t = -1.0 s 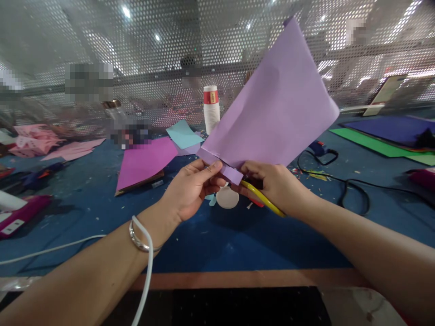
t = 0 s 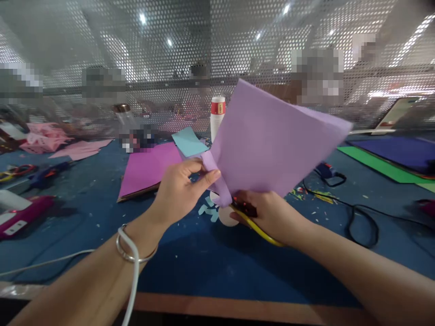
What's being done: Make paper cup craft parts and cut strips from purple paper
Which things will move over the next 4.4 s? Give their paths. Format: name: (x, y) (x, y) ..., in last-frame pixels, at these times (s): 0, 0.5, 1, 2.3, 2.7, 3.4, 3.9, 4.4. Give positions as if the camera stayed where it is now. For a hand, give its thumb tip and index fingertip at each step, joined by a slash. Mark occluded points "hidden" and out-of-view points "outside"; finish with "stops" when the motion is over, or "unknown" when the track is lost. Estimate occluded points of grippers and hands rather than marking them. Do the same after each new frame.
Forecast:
light purple paper sheet: (272, 140) (183, 140) (167, 169) stops
light purple paper strip: (217, 178) (176, 155) (162, 150) (216, 168) (217, 173) (205, 166) (206, 169) (212, 170)
yellow-handled scissors: (243, 214) (258, 204) (269, 190) (261, 190) (260, 189) (253, 198) (256, 196) (260, 189)
left hand: (218, 171)/(218, 176) (165, 150)/(162, 153) (162, 143)/(161, 146) (237, 185)/(233, 184) (230, 178)/(226, 181) (225, 173)/(217, 178) (223, 174)/(216, 173) (225, 175)/(217, 173)
right hand: (234, 213)/(239, 211) (249, 206)/(254, 202) (251, 188)/(264, 187) (244, 197)/(258, 197) (244, 199)/(258, 190) (240, 212)/(248, 191) (242, 207)/(250, 193) (247, 195)/(258, 188)

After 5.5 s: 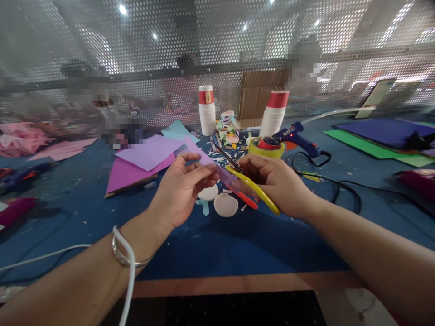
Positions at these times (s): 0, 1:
light purple paper strip: (209, 163) (163, 144)

